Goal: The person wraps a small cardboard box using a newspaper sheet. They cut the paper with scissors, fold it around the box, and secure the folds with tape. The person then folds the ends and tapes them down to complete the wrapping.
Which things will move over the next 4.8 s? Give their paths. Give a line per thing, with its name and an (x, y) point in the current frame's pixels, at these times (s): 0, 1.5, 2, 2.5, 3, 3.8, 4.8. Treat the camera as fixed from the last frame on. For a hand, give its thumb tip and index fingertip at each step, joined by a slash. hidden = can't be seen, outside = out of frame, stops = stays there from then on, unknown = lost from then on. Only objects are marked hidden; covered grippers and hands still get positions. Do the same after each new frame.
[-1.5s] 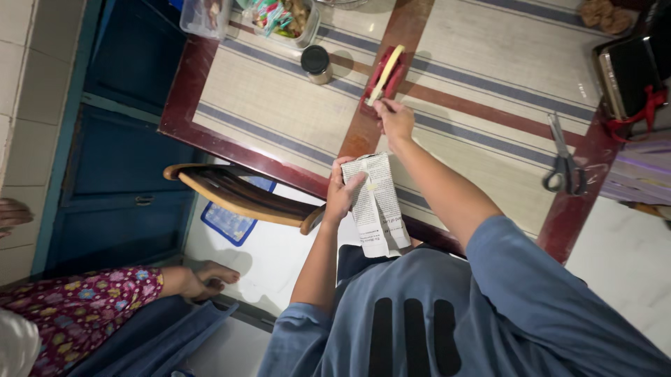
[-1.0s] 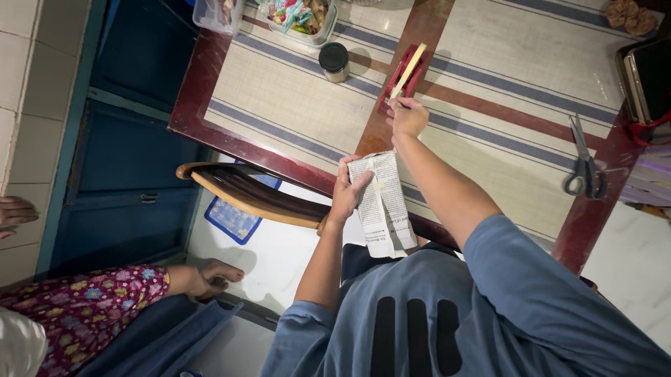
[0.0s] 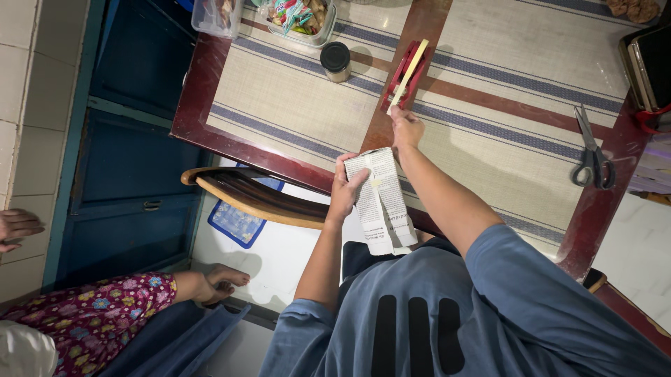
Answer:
small cardboard box wrapped in newspaper: (381, 201) (383, 203) (383, 205) (380, 203) (438, 184) (462, 173) (475, 190)
left hand: (366, 171)/(357, 157) (369, 175)/(359, 158) (370, 179)/(361, 162) (371, 177)/(359, 161) (438, 171)/(432, 151) (475, 173)/(477, 156) (479, 168)/(474, 146)
right hand: (393, 107)/(395, 113) (384, 104)/(388, 111) (383, 103)/(387, 109) (378, 116)/(380, 119) (463, 141)/(463, 143) (483, 151)/(498, 150) (483, 154)/(509, 141)

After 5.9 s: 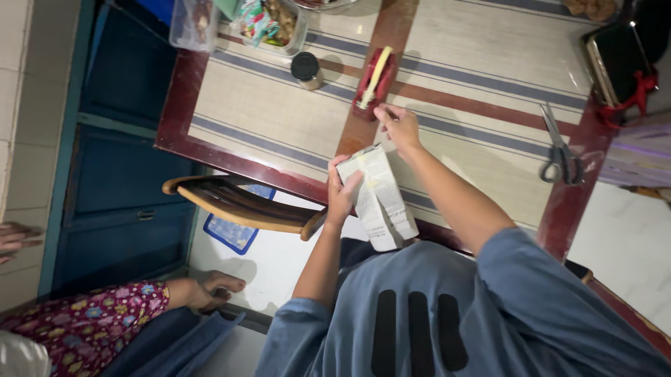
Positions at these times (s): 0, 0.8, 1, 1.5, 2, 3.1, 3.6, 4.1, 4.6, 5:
small cardboard box wrapped in newspaper: (377, 197) (361, 203) (360, 206) (355, 204) (355, 203) (438, 205) (448, 207) (435, 202) (372, 206) (355, 208)
left hand: (360, 174)/(347, 158) (350, 181)/(339, 163) (350, 184)/(340, 167) (343, 183)/(332, 166) (343, 184)/(333, 167) (439, 196)/(438, 172) (452, 201)/(454, 179) (426, 182)/(420, 157) (354, 189)/(340, 171) (338, 194)/(325, 178)
right hand: (377, 111)/(377, 110) (366, 102)/(367, 103) (365, 107)/(366, 107) (363, 110)/(363, 114) (365, 119)/(365, 122) (471, 175)/(484, 159) (478, 182)/(494, 159) (467, 159)/(461, 155) (389, 131)/(387, 132) (370, 107)/(374, 102)

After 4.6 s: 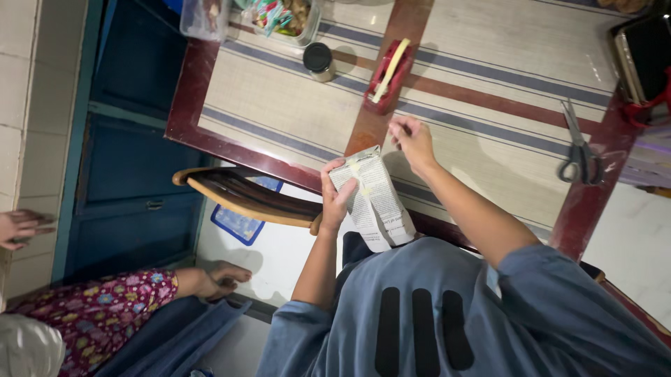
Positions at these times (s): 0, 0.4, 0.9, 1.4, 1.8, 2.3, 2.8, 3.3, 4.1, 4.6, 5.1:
small cardboard box wrapped in newspaper: (372, 199) (355, 200) (361, 196) (360, 199) (361, 194) (363, 196) (433, 193) (494, 209) (490, 204) (489, 204) (486, 193)
left hand: (354, 182)/(341, 164) (339, 186)/(326, 169) (353, 182)/(342, 162) (352, 183)/(340, 162) (351, 179)/(339, 158) (354, 179)/(342, 160) (434, 180)/(427, 149) (503, 195)/(497, 148) (501, 194)/(491, 145) (495, 180)/(484, 150) (491, 156)/(476, 133)
right hand: (392, 124)/(390, 125) (374, 100)/(378, 94) (376, 101)/(377, 100) (372, 105)/(373, 106) (367, 106)/(365, 108) (366, 118)/(365, 119) (470, 132)/(462, 129) (512, 163)/(518, 147) (490, 171)/(504, 134) (497, 152)/(494, 146) (516, 146)/(521, 131)

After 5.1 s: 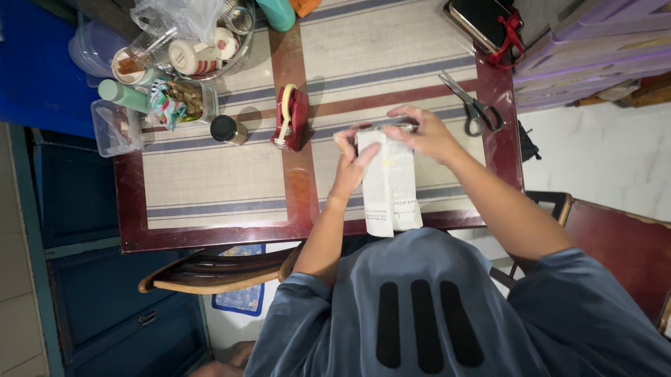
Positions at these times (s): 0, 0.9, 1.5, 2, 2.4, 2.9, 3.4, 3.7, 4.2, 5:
small cardboard box wrapped in newspaper: (389, 179) (368, 142) (390, 137) (385, 149) (380, 137) (389, 152) (380, 132) stops
left hand: (376, 148)/(356, 135) (330, 158)/(329, 159) (357, 173)/(365, 162) (370, 166)/(349, 139) (355, 152)/(350, 142) (362, 149)/(361, 143) (381, 157)/(368, 135) (375, 158)/(375, 151) (360, 152)/(363, 142) (376, 157)/(371, 144)
right hand: (386, 132)/(389, 117) (405, 175)/(426, 147) (373, 163)/(377, 153) (389, 163)/(401, 131) (394, 169)/(412, 139) (401, 165)/(416, 139) (397, 150)/(409, 124) (400, 149)/(399, 129) (398, 152)/(397, 134) (393, 155)/(389, 139)

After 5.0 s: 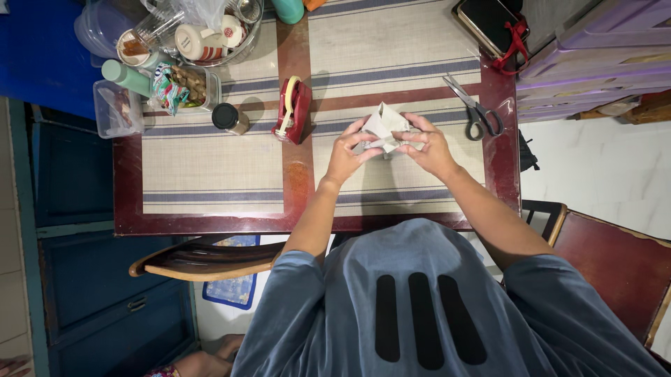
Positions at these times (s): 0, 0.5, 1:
right hand: (398, 151)/(395, 134) (392, 145)/(396, 139) (389, 139)/(395, 135)

